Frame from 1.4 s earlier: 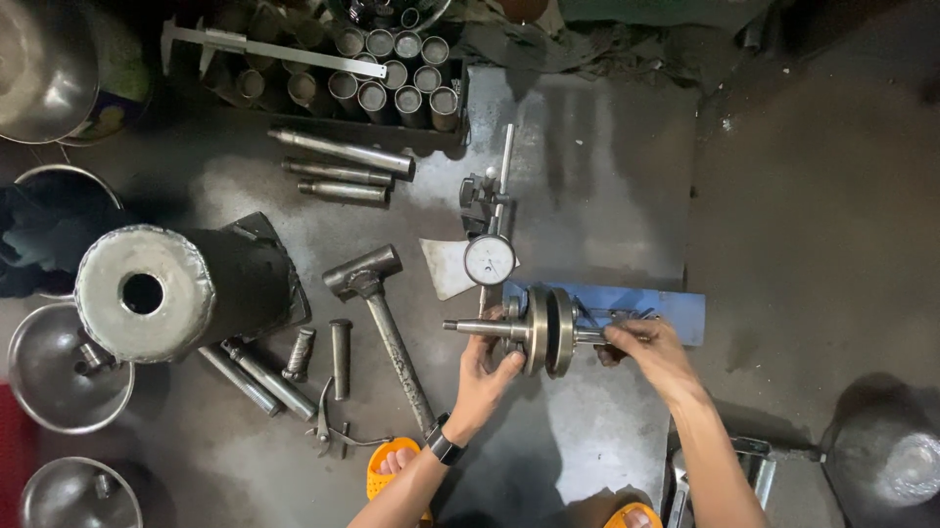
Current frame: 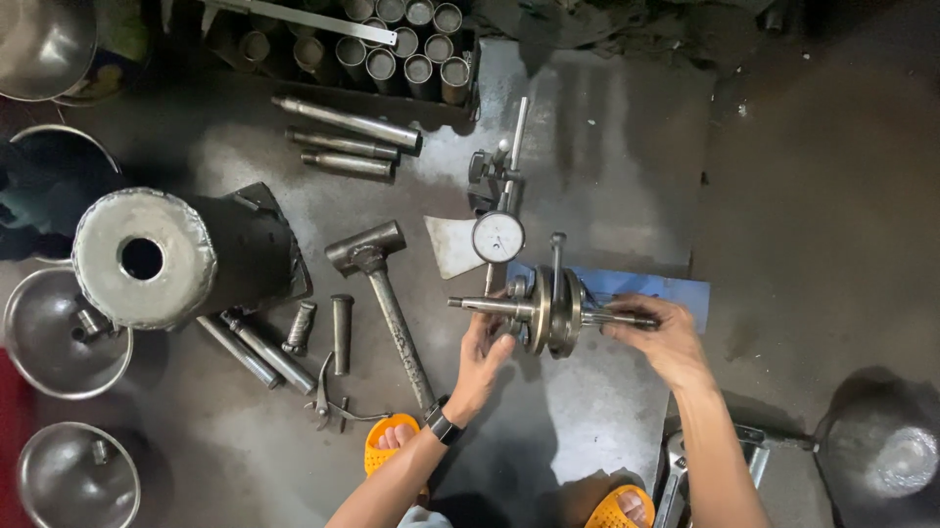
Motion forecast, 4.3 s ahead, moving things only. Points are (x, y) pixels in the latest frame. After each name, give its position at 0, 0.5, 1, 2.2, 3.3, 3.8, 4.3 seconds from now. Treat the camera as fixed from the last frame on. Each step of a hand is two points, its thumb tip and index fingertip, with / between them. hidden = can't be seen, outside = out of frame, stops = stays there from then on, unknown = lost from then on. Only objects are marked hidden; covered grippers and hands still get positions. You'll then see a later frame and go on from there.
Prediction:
steel crankshaft with connecting rod: (554, 311) (554, 309) (558, 308) (556, 311) (548, 330) (581, 473) (264, 467)
left hand: (512, 339)/(501, 297) (510, 342)/(498, 298) (522, 344)/(508, 300) (498, 340)/(489, 313) (476, 347)/(473, 320) (383, 335)/(403, 312) (210, 359)/(323, 319)
right hand: (606, 335)/(608, 308) (607, 327)/(608, 311) (613, 321)/(618, 309) (632, 305)/(635, 263) (548, 316)/(564, 270) (663, 420)/(653, 399) (174, 517)/(151, 462)

